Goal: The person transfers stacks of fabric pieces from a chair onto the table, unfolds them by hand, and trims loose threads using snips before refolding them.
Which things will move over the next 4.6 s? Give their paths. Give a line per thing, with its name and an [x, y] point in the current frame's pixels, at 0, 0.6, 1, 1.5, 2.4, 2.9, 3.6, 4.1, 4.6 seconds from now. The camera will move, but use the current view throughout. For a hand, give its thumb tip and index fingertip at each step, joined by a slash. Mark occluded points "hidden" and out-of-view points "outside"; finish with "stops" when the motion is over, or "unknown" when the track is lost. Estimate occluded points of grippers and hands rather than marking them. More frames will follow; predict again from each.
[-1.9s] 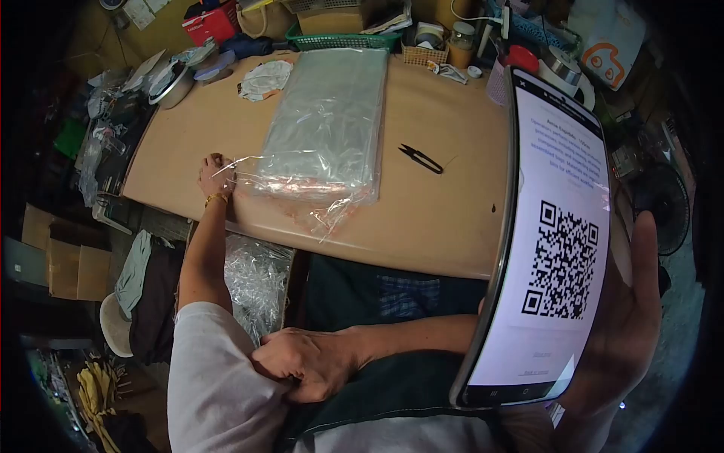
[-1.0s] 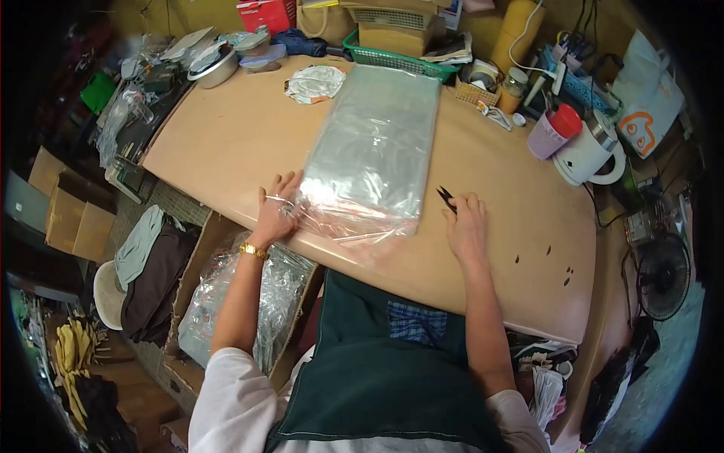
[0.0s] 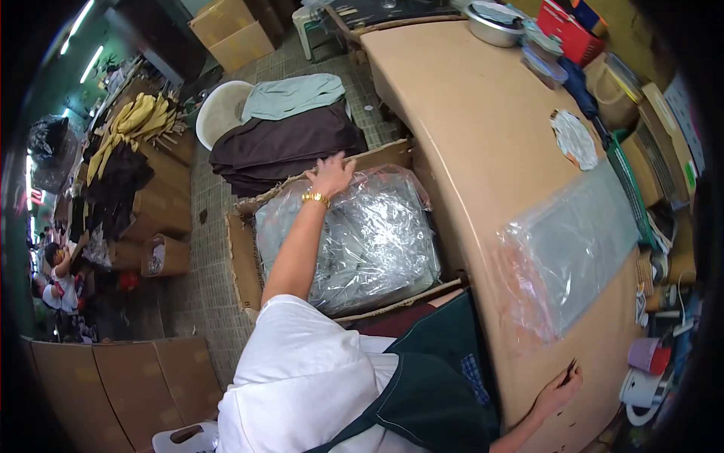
white plastic chair: [223, 113] [223, 113] [223, 113] [223, 113] [223, 113] [222, 112] [221, 118] [226, 148] [223, 137]
stack of green and brown garments: [288, 122] [288, 122] [288, 122] [288, 122] [288, 122] [292, 128] [292, 133] [301, 129] [311, 129]
left hand: [349, 158]/[333, 151] [405, 246]/[399, 224] [368, 153]/[360, 133] [351, 159]/[351, 158] [279, 162]/[291, 170] [211, 150]/[200, 167] [220, 152]/[221, 156] [248, 183]/[250, 186] [255, 125]/[237, 146]
right hand: [567, 373]/[573, 370] [576, 359]/[580, 360] [575, 291]/[583, 277] [437, 184]/[442, 139] [440, 181]/[439, 138] stops

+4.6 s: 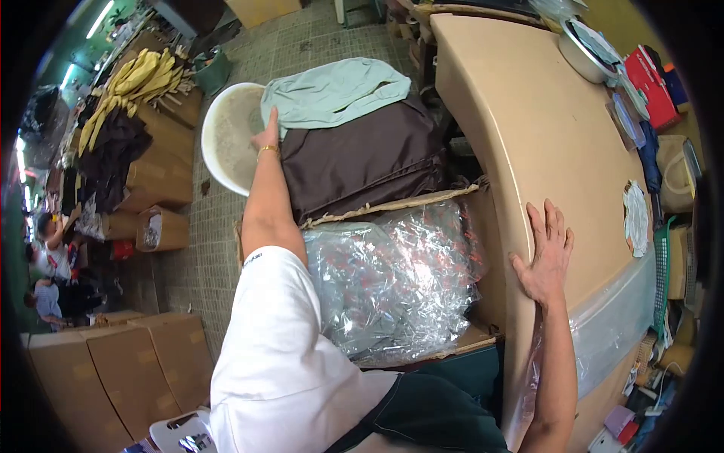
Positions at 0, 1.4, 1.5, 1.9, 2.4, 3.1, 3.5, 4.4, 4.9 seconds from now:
stack of clear plastic bags: [605, 319] [605, 319] [605, 319] [605, 319] [605, 319] [605, 319] [592, 365] [609, 404] [619, 423]
stack of green and brown garments: [351, 125] [400, 96] [421, 122] [480, 310] [592, 343] [632, 281] [638, 308] [644, 327] [641, 319]
left hand: [277, 108]/[251, 130] [374, 31]/[362, 14] [416, 41]/[407, 17] [479, 108]/[554, 37] unknown
right hand: [520, 258]/[534, 206] [516, 255]/[538, 205] [550, 232]/[587, 163] [468, 326]/[477, 296] [609, 331]/[615, 286] [624, 348]/[619, 337] [608, 362]/[608, 365] [601, 378]/[608, 371] [568, 413]/[583, 409]

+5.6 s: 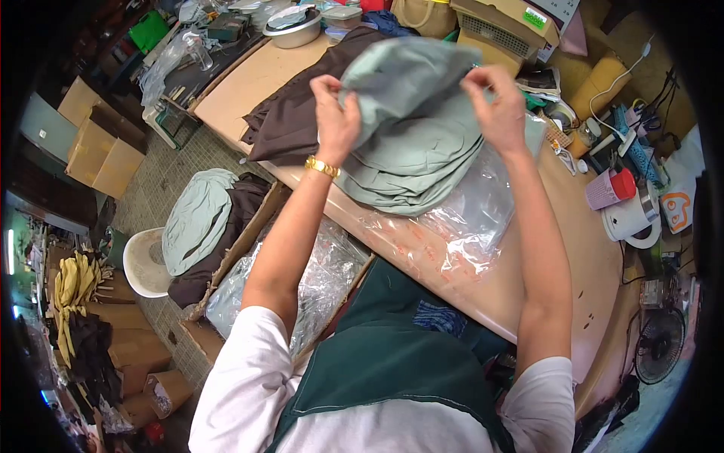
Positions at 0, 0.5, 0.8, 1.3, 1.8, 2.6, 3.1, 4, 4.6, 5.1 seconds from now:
stack of green and brown garments: [379, 119] [379, 116] [381, 114] [378, 116] [379, 114] [381, 98] [384, 99] [383, 100] [389, 88] [387, 88]
left hand: [354, 94]/[343, 84] [379, 117]/[374, 108] [350, 98]/[353, 105] [370, 125]/[368, 126] [373, 128]/[370, 128] [359, 96]/[355, 94] [353, 87]/[347, 87] [371, 97]/[358, 93] [356, 76]/[352, 70] [362, 104]/[358, 94]
right hand: [465, 89]/[469, 79] [439, 110]/[449, 98] [442, 164]/[441, 152] [423, 188]/[426, 180] [417, 167]/[423, 162] [400, 178]/[390, 167] [445, 188]/[439, 166] [410, 160]/[416, 155] [406, 167]/[406, 155] [407, 149]/[411, 130]

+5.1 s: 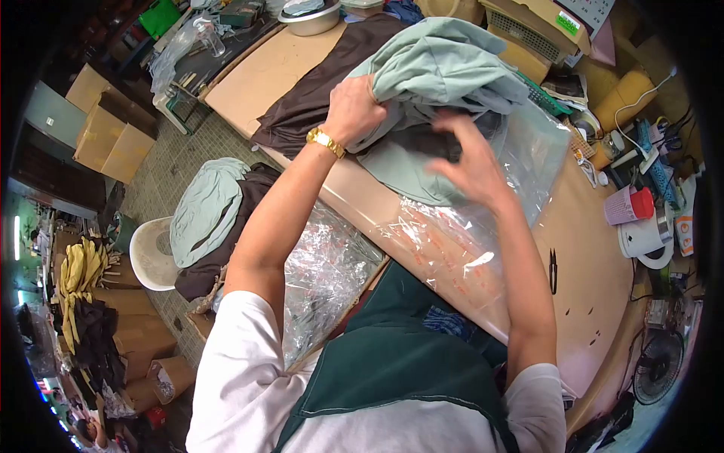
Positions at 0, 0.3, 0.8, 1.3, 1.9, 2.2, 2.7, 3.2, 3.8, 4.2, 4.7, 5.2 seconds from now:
stack of green and brown garments: [413, 85] [413, 81] [411, 109] [395, 108] stops
green and brown garment: [212, 217] [212, 217] [212, 217] [204, 211] [138, 122] [292, 89] [314, 137] [320, 53] [425, 113] [429, 109] stops
left hand: [386, 101]/[382, 91] [381, 76]/[384, 65] [372, 195]/[385, 167] [239, 211]/[229, 207] [64, 154]/[76, 127] [259, 137]/[288, 119] [355, 218]/[331, 156] [273, 145]/[224, 111] [375, 109]/[365, 93] [110, 449]/[82, 409] [106, 400]/[83, 369] [193, 243]/[184, 263]
right hand: [434, 156]/[439, 135] [468, 144]/[468, 140] [353, 243]/[356, 229] [341, 215]/[326, 181] [380, 52]/[332, 63] [492, 27]/[436, 40] [289, 55]/[288, 21] outside [444, 141]/[465, 119] [413, 114]/[417, 93] [318, 200]/[303, 171] [319, 198]/[300, 167]

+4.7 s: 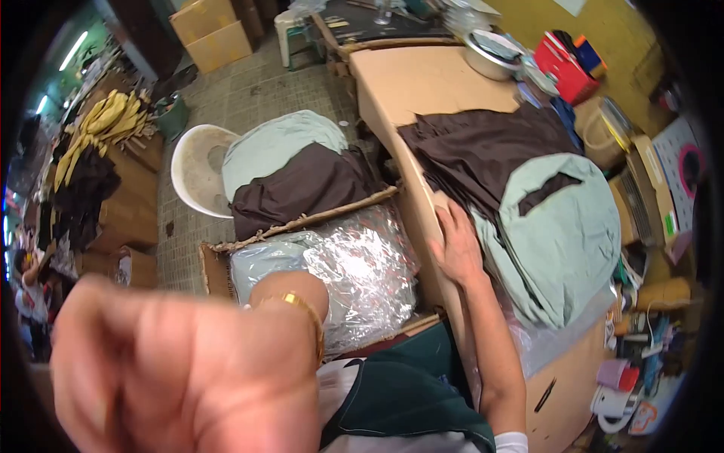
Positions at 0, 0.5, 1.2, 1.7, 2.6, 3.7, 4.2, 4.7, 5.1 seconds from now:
stack of green and brown garments: [294, 170] [294, 170] [293, 168] [298, 167] [295, 167] [301, 158] [299, 144] [428, 231] [522, 304]
left hand: outside [250, 179]/[226, 190] [252, 179]/[234, 192] [251, 177]/[233, 173] [252, 167]/[241, 164] [267, 163]/[262, 144] [237, 135]/[235, 106] [528, 268]/[600, 215] [605, 293]/[612, 292]

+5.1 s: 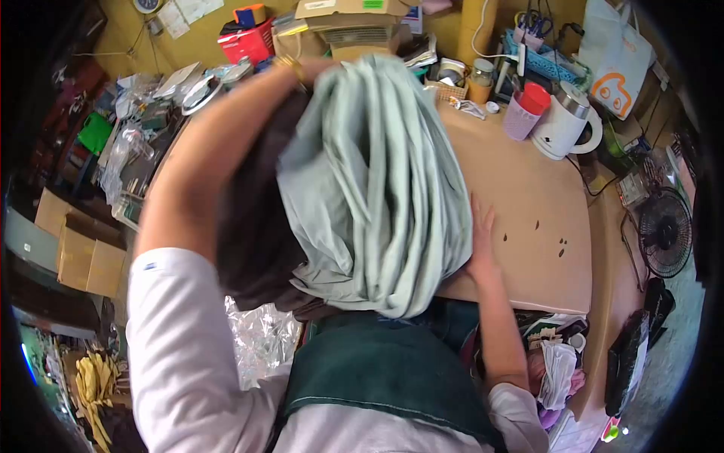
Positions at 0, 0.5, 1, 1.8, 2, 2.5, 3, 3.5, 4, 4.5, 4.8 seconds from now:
stack of green and brown garments: [351, 193] [367, 204] [341, 206] [347, 212] [349, 216] [350, 211] [348, 207] [347, 202] stops
left hand: [342, 111]/[356, 100] [370, 73]/[378, 49] [297, 213]/[286, 181] [321, 229]/[271, 190] [374, 279]/[370, 243] [328, 240]/[325, 230] [315, 222]/[315, 212] [303, 219]/[309, 208] [300, 221]/[306, 209] [369, 262]/[344, 223] [330, 230]/[329, 220]
right hand: [448, 239]/[453, 209] [482, 197]/[487, 169] [421, 254]/[424, 217] [425, 239]/[439, 241] [414, 215]/[418, 220] [429, 239]/[441, 244] [450, 204]/[448, 207] [449, 236]/[456, 237] [439, 249]/[455, 237] [429, 206]/[434, 213] [433, 229]/[463, 237]

